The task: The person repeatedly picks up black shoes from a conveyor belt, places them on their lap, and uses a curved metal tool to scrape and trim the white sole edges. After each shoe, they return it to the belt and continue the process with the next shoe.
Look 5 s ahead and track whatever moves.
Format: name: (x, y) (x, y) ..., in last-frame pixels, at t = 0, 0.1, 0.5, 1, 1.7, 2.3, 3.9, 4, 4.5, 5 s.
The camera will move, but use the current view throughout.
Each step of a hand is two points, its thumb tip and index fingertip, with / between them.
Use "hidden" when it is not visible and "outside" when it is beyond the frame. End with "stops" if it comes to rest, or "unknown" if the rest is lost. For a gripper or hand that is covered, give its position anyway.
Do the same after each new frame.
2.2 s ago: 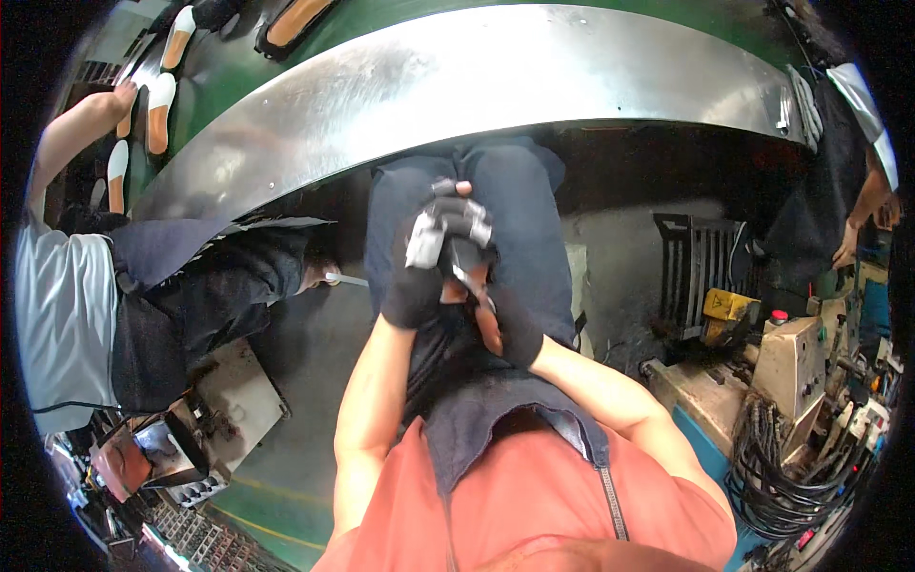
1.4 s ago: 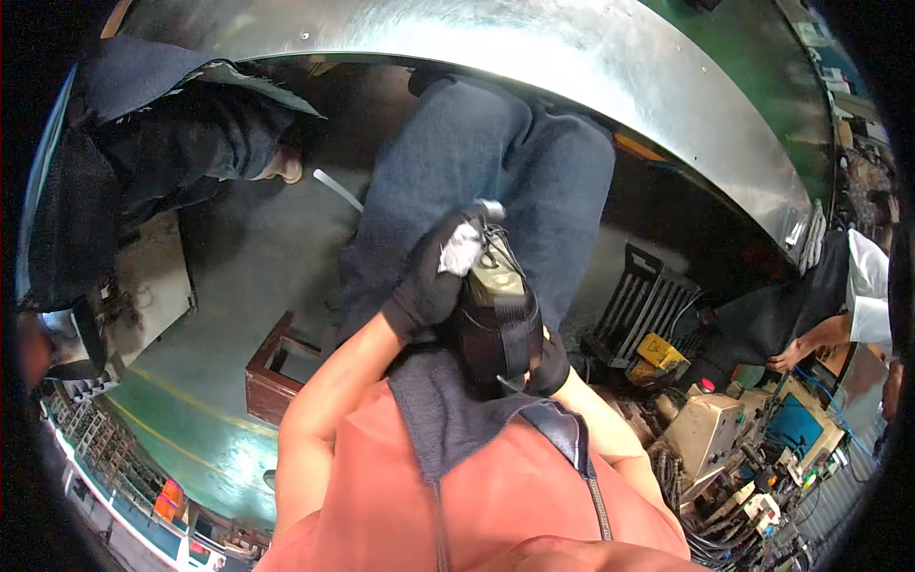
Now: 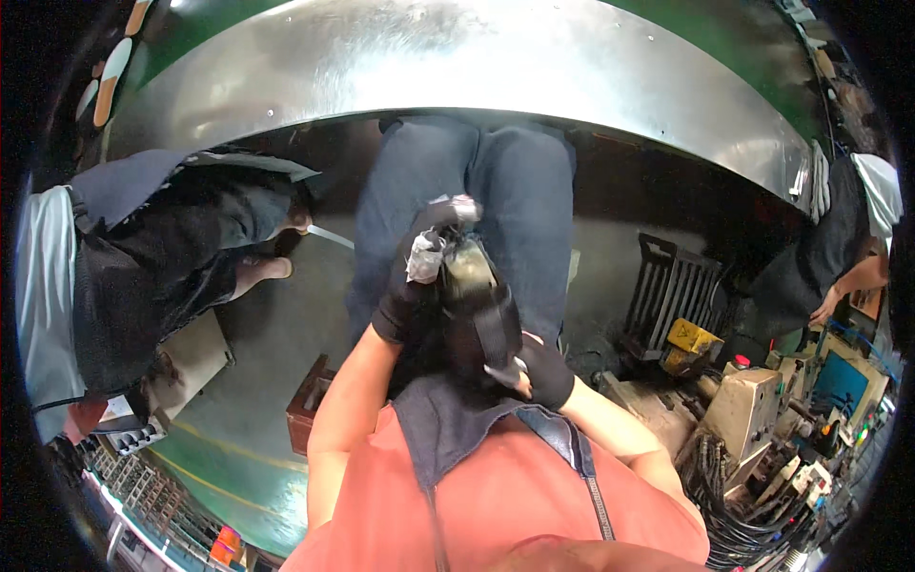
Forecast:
curved metal lasting pliers: (506, 376) (515, 394) (513, 362) (543, 238) (539, 245) (509, 297) (560, 292) (565, 297) (526, 302) (536, 268)
black shoe with white and tan sole: (478, 303) (482, 317) (472, 301) (489, 241) (488, 239) (480, 237) (436, 293) (449, 278) (524, 244) (502, 214)
left hand: (451, 228)/(474, 214) (445, 235)/(469, 226) (431, 224)/(456, 219) (500, 272)/(457, 210) (474, 215)/(459, 186) (440, 259)/(467, 257) (394, 299)/(369, 236) (455, 252)/(418, 184) (501, 312)/(472, 254) (480, 239)/(450, 199)
right hand: (498, 377)/(497, 352) (510, 392)/(517, 364) (514, 385)/(515, 363) (551, 239)/(525, 239) (550, 266)/(577, 270) (525, 318)/(531, 321) (558, 315)/(565, 320) (575, 328)/(575, 337) (546, 320)/(562, 315) (551, 292)/(570, 290)

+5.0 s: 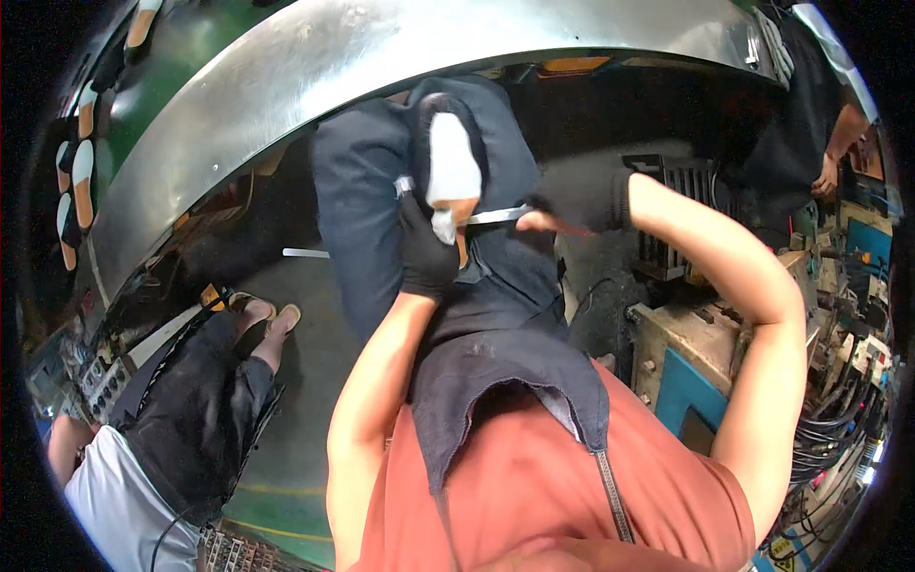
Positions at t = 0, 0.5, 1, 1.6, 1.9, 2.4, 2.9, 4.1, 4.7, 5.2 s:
curved metal lasting pliers: (499, 216) (437, 339) (480, 229) (447, 322) (508, 240) (480, 208) (459, 293) (474, 176) (522, 206) (513, 214)
black shoe with white and tan sole: (452, 179) (442, 192) (463, 202) (457, 193) (459, 193) (467, 191) (469, 188) outside stops
black shoe with white and tan sole: hidden hidden hidden hidden (151, 86) (151, 86) (151, 86) outside (345, 210) (424, 215)
left hand: (439, 210)/(400, 185) (416, 229)/(405, 192) (418, 203)/(449, 218) (443, 197)/(423, 171) (430, 186)/(424, 169) (484, 235)/(444, 174) (482, 254)/(436, 180) outside (291, 275)/(256, 191) (424, 142)/(423, 111)
right hand: (520, 234)/(544, 226) (473, 310)/(488, 286) (508, 246)/(533, 237) (495, 320)/(513, 290) (530, 264)/(542, 261) (506, 239)/(518, 223) (496, 283)/(512, 258) (479, 187)/(482, 210) (523, 227)/(516, 247) (525, 255)/(516, 278)

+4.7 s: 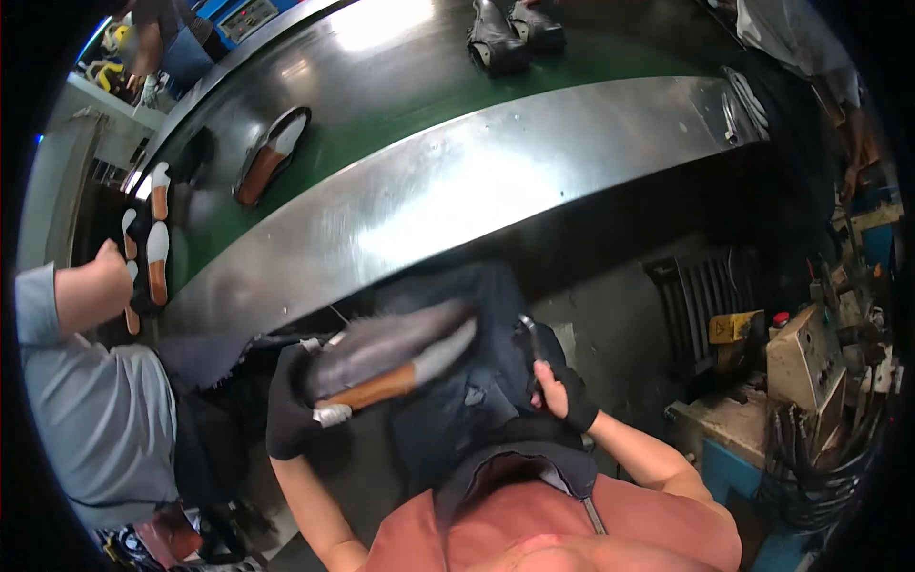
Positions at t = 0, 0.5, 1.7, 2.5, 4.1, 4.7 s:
curved metal lasting pliers: (533, 345) (511, 362) (527, 463) (471, 323) (526, 392) (498, 381)
black shoe with white and tan sole: (389, 357) (437, 374) (439, 413) (420, 367) (446, 363) (450, 365)
left hand: (349, 402)/(321, 337) (444, 311)/(441, 286) (399, 403)/(405, 363) (457, 346)/(412, 324) (449, 370)/(464, 365) (448, 388)/(466, 376)
right hand: (534, 363)/(531, 379) (519, 393)/(518, 409) (519, 468)/(520, 450) (489, 333)/(495, 363) (538, 404)/(547, 406) (517, 394)/(531, 385)

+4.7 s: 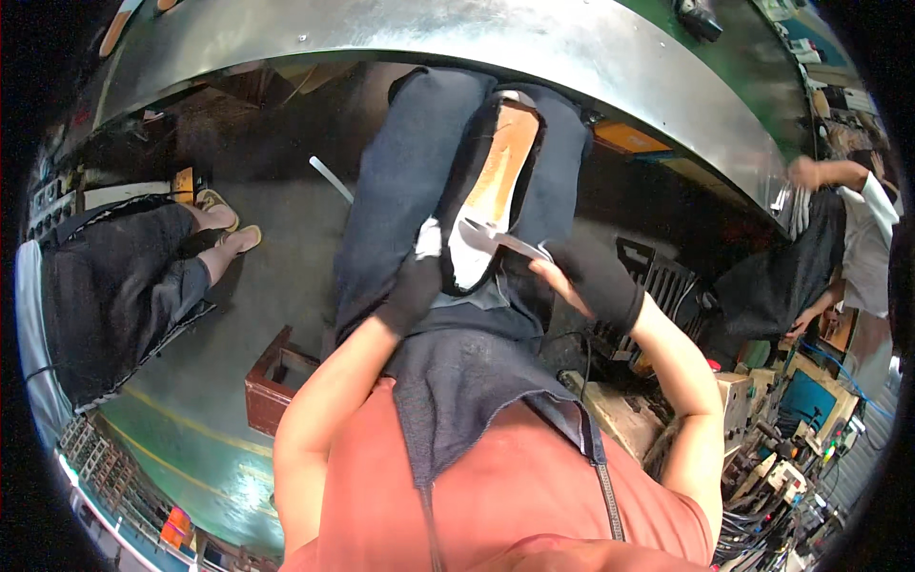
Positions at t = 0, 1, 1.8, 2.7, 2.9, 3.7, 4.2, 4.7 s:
curved metal lasting pliers: (515, 245) (568, 259) (521, 219) (533, 218) (534, 200) (543, 212) (553, 262) (533, 211)
black shoe with white and tan sole: (489, 193) (503, 189) (486, 165) (484, 180) (485, 181) (503, 191) (498, 193) outside
left hand: (432, 227)/(455, 225) (507, 211)/(472, 136) (461, 169)/(455, 163) (455, 158)/(470, 172) (467, 154)/(486, 153) (513, 248)/(501, 161) (515, 248)/(486, 141) outside
right hand: (534, 270)/(545, 269) (574, 299)/(573, 304) (542, 242)/(558, 247) (550, 214)/(537, 259) (558, 236)/(579, 222) (559, 257)/(581, 252) (550, 286)/(534, 306) (534, 227)/(517, 249)

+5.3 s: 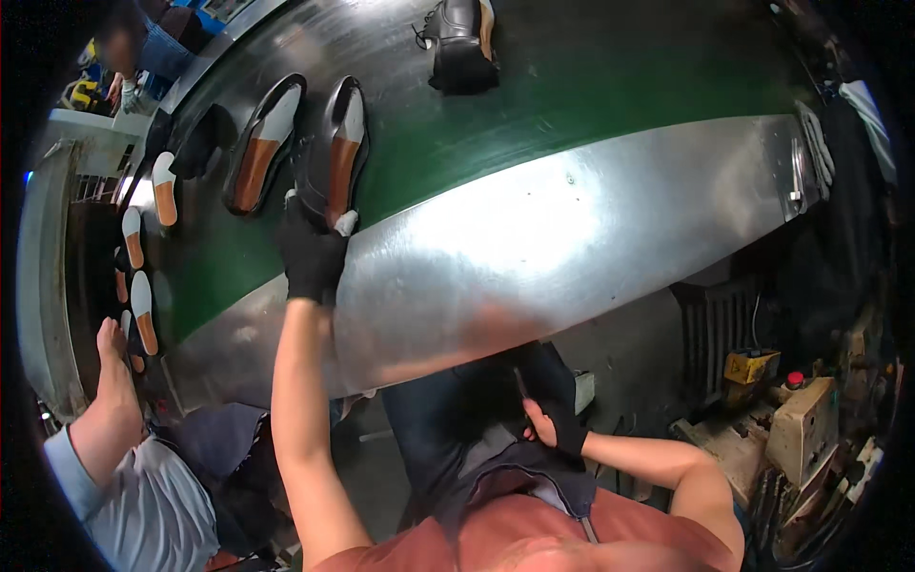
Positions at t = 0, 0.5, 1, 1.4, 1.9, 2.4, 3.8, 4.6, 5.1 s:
curved metal lasting pliers: (522, 389) (553, 406) (550, 453) (478, 450) (478, 449) (546, 525) (518, 441) (525, 464) (519, 485)
black shoe with white and tan sole: (336, 150) (385, 450) (467, 478) (452, 484) (454, 481) (475, 511) (486, 454) (484, 444) (492, 437)
left hand: (343, 210)/(303, 186) (346, 475)/(309, 439) (466, 437)/(464, 425) (405, 438)/(454, 418) (429, 436)/(457, 424) (445, 467)/(453, 445) (469, 443)/(478, 419) (509, 482)/(470, 449) (511, 475)/(474, 448)
right hand: (525, 402)/(523, 424) (559, 422)/(538, 432) (555, 476)/(536, 481) (492, 467)/(466, 470) (490, 478)/(472, 457) (531, 528)/(534, 503) (540, 457)/(553, 443) (541, 483)/(553, 474) (535, 499)/(547, 491)

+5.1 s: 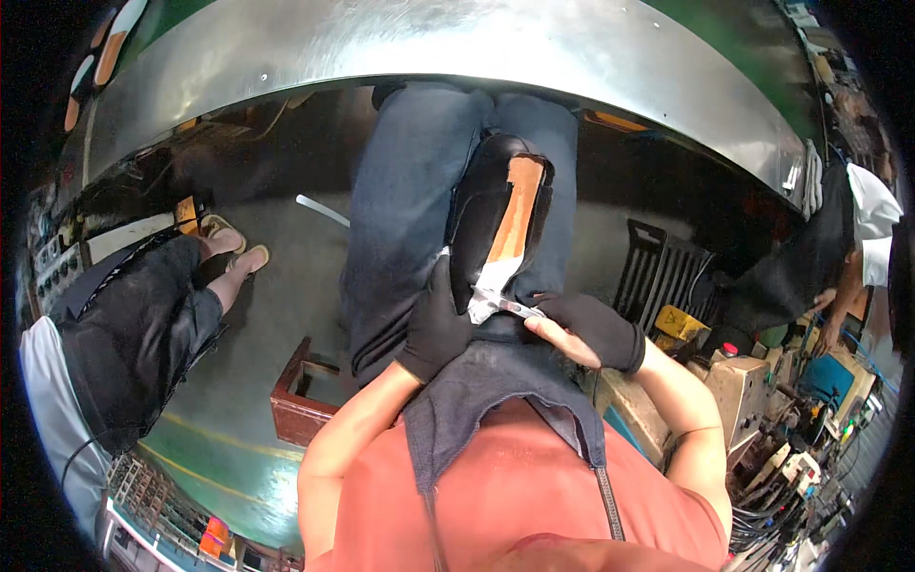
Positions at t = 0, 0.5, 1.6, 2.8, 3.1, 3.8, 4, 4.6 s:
curved metal lasting pliers: (510, 306) (501, 298) (477, 387) (548, 279) (517, 269) (472, 299) (499, 273) (514, 217)
black shoe with white and tan sole: (500, 226) (498, 217) (508, 222) (507, 216) (508, 209) (494, 188) (488, 190) (499, 201)
left hand: (491, 299)/(452, 251) (482, 297)/(472, 263) (501, 297)/(471, 249) (487, 270)/(466, 222) (486, 244)/(467, 206) (461, 238)/(459, 213) (455, 213)/(452, 218) (506, 260)/(490, 210)
right hand: (532, 327)/(539, 325) (516, 318)/(528, 302) (507, 384)/(517, 351) (569, 306)/(573, 310) (550, 288)/(564, 287) (505, 326)/(519, 303) (529, 305)/(536, 289) (536, 272)/(561, 255)

